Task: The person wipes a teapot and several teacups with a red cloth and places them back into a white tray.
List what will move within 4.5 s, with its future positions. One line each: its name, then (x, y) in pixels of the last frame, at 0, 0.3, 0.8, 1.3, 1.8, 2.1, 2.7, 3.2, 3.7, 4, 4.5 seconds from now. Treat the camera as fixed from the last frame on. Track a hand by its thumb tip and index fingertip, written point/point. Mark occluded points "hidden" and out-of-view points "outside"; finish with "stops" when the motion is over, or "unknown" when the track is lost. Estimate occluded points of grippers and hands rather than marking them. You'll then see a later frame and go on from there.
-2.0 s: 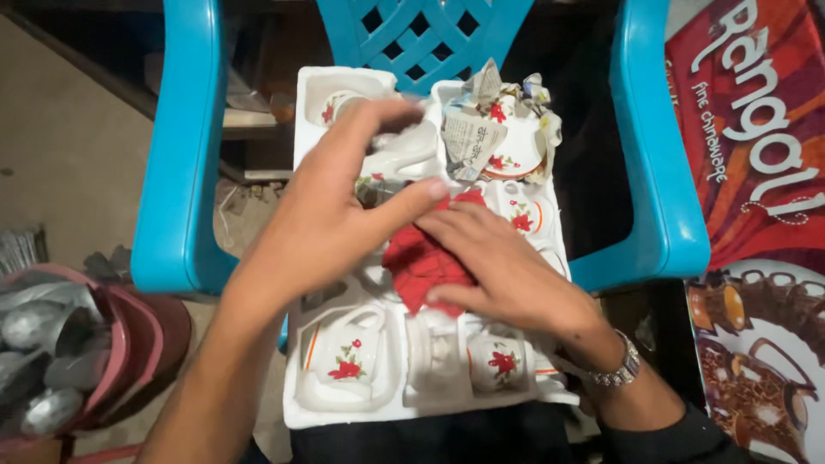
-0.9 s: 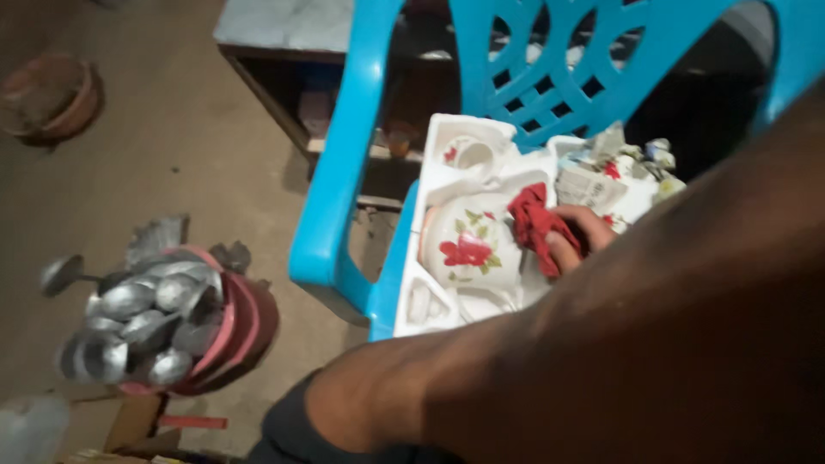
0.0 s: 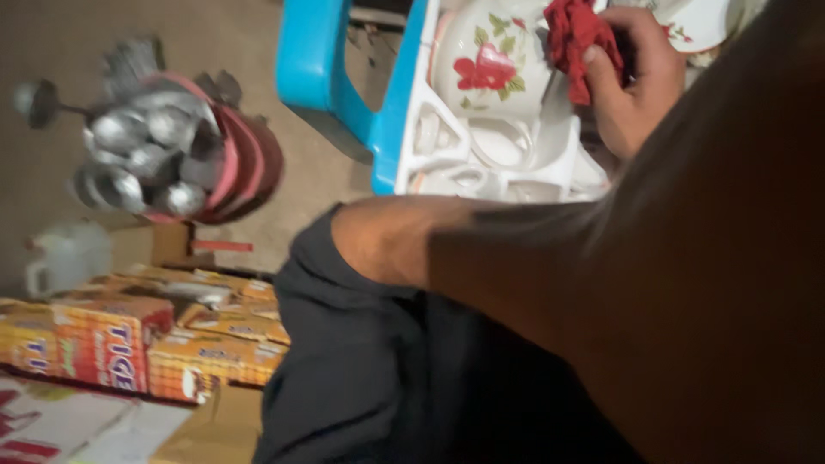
red cloth: (577, 41) (563, 42) (582, 39) (608, 22) outside outside outside (749, 50) (713, 69) (719, 62) (709, 38)
left hand: (642, 133)/(609, 132) (717, 88)/(657, 89) outside (526, 138)/outside (505, 138)/(558, 8) (518, 131)/(551, 0) (584, 133)/(611, 57) (535, 202)/(551, 175) (514, 238)/(532, 212) (424, 213)/(434, 176) (420, 157)/(408, 146)
right hand: (587, 46)/(598, 24) (583, 58)/(593, 24) (586, 56)/(597, 19) (621, 36)/outside outside outside outside (783, 55)/(790, 31) (744, 84)/(753, 59) (740, 74)/(756, 41) (734, 62)/(749, 18)

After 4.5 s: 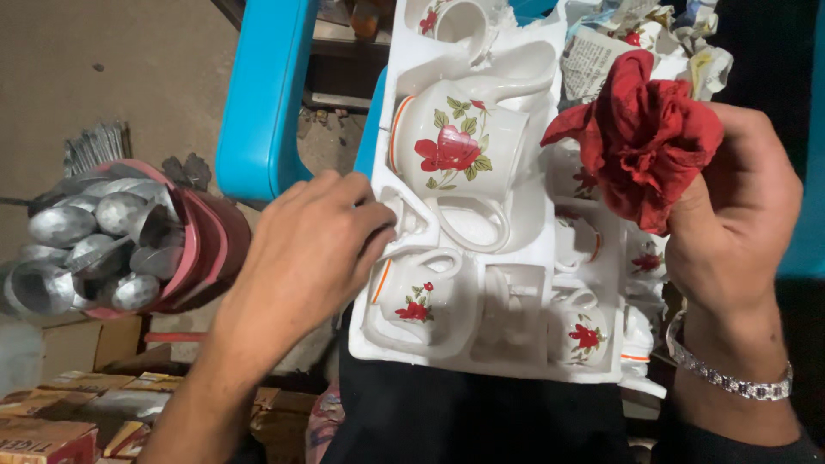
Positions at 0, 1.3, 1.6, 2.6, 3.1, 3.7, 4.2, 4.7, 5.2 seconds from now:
red cloth: (643, 139) (546, 176) (547, 177) (538, 184) (535, 182) (532, 187) (529, 185) (532, 185) (534, 159)
small white china lid: (400, 217) (400, 217) (400, 217) (400, 217) (400, 217) (400, 217) (400, 217) (398, 217) (408, 179)
left hand: (391, 236)/(380, 226) (398, 238)/(382, 212) (393, 226)/(385, 203) (393, 234)/(396, 209) (397, 232)/(409, 186) (395, 237)/(399, 204) (398, 226)/(384, 207) (399, 232)/(384, 205) (412, 207)/(399, 154)
right hand: (667, 162)/(676, 123) (579, 199)/(573, 160) (581, 202)/(574, 161) (572, 203)/(559, 166) (568, 202)/(557, 164) (561, 206)/(551, 170) (558, 207)/(548, 170) (564, 208)/(554, 170) (570, 195)/(560, 134)

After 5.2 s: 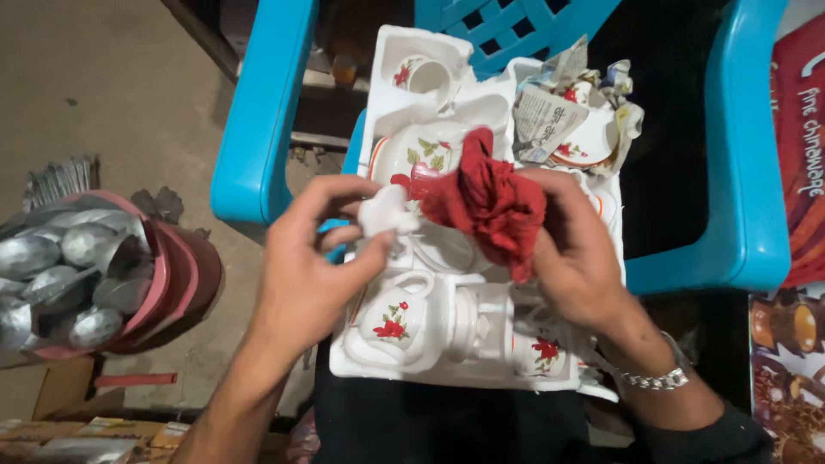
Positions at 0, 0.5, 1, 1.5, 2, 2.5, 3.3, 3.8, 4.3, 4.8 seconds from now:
red cloth: (490, 201) (524, 171) (526, 135) (533, 167) (495, 179) (519, 180) (600, 174) (628, 185) (613, 189) (650, 126)
small white china lid: (387, 215) (501, 182) (504, 184) (506, 186) (430, 169) (369, 248) (385, 244) (378, 245) stops
white teapot with red flowers: (423, 161) (423, 161) (423, 161) (423, 161) (423, 161) (423, 161) (423, 161) (425, 181) (436, 172) (453, 107)
left hand: (388, 239)/(377, 194) (503, 222)/(499, 149) (501, 175)/(506, 114) (491, 209)/(503, 160) (414, 182)/(424, 137) (390, 257)/(377, 219) (384, 262)/(382, 238) (459, 270)/(460, 246) (482, 261)/(471, 228) (349, 87)/(314, 91)
right hand: (520, 230)/(510, 182) (534, 181)/(538, 136) (539, 174)/(546, 93) (568, 122)/(517, 110) (522, 166)/(510, 107) (538, 162)/(517, 122) (627, 159)/(620, 131) (656, 173)/(652, 145) (645, 176)/(646, 131) (656, 152)/(683, 94)

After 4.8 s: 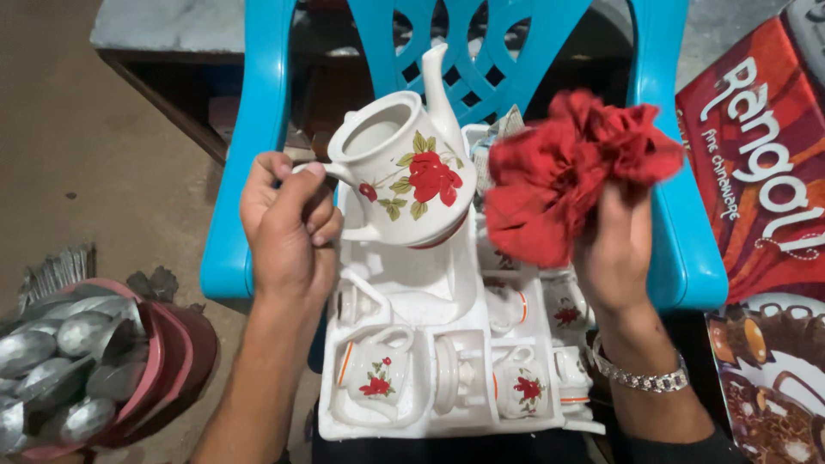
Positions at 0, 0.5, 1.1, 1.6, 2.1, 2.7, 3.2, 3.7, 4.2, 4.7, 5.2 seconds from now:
red cloth: (570, 174) (465, 164) (527, 205) (548, 142) (575, 103) (516, 169) (506, 174) (491, 165) (512, 182) (494, 164) (424, 151)
white teapot with red flowers: (406, 174) (400, 171) (453, 168) (489, 196) (460, 146) (202, 52) (158, 51) (392, 130) (421, 153) (401, 183) (382, 194)
left hand: (314, 169)/(285, 175) (386, 218)/(358, 243) (441, 262)/(365, 184) (447, 281)/(428, 269) (428, 253)/(391, 250) (126, 132)/(129, 162) (206, 132)/(148, 159) (297, 178)/(348, 187) (369, 191)/(356, 165) (329, 161)/(385, 162) (330, 189)/(404, 181)
right hand: (579, 194)/(589, 147) (468, 133)/(441, 135) (533, 127)/(473, 122) (588, 167)/(531, 114) (541, 125)/(521, 106) (556, 126)/(518, 121) (550, 133)/(511, 128) (516, 112)/(446, 109) (506, 142)/(465, 125) (484, 180)/(498, 129) (391, 232)/(393, 145)

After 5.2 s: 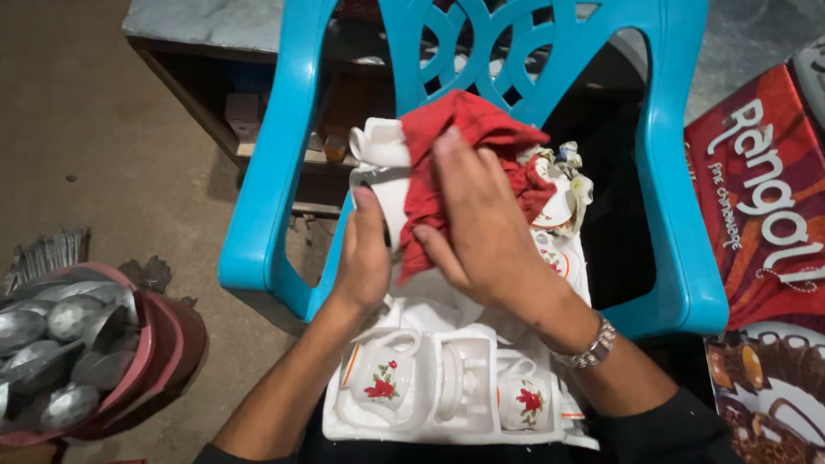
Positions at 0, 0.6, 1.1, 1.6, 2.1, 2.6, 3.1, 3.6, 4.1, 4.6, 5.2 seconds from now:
red cloth: (458, 161) (464, 241) (495, 222) (470, 221) (494, 210) (460, 200) (591, 102) (541, 172) (536, 182) (463, 222) (457, 184)
white teapot with red flowers: (406, 200) (445, 222) (466, 248) (463, 247) (490, 262) (475, 252) (464, 217) (466, 192) (457, 184) (436, 170) (414, 180)
left hand: (361, 190)/(428, 189) (484, 256)/(457, 246) (487, 249)/(462, 271) (473, 248)/(471, 251) (479, 289)/(484, 249) (498, 317)/(485, 275) (480, 269)/(456, 239) (446, 269)/(454, 250) (461, 267)/(464, 223) (429, 242)/(438, 181) (445, 297)/(432, 199)
right hand: (416, 237)/(429, 152) (436, 182)/(452, 164) (503, 107)/(473, 121) (457, 185)/(455, 159) (528, 126)/(491, 138) (483, 154)/(471, 158) (666, 78)/(616, 45) (564, 147)/(499, 134) (548, 157)/(498, 133) (463, 279)/(442, 221) (438, 218)/(476, 113)

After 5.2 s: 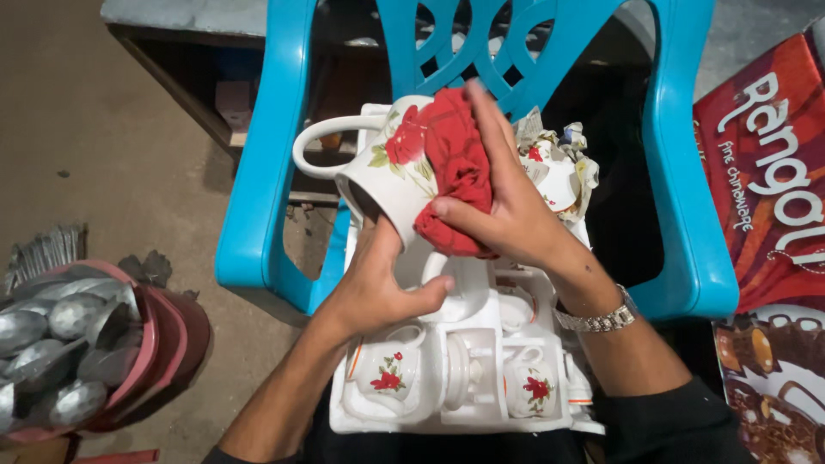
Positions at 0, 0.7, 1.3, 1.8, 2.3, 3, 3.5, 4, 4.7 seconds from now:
red cloth: (455, 170) (525, 148) (472, 176) (440, 214) (482, 176) (447, 221) (446, 209) (433, 196) (403, 174)
white teapot with red flowers: (410, 168) (415, 161) (412, 170) (411, 195) (428, 195) (413, 209) (414, 209) (410, 205) (412, 180)
left hand: (446, 287)/(430, 186) (451, 286)/(429, 182) (472, 307)/(434, 184) (480, 332)/(464, 227) (467, 331)/(443, 239) (460, 318)/(457, 235) (466, 313)/(444, 213) (398, 246)/(426, 188) (327, 210)/(411, 161)
right hand: (436, 206)/(473, 93) (568, 99)/(521, 93) (474, 171)/(481, 104) (435, 164)/(418, 152) (505, 79)/(472, 88) (445, 245)/(445, 158) (450, 258)/(441, 187) (457, 241)/(422, 204) (441, 274)/(414, 216)

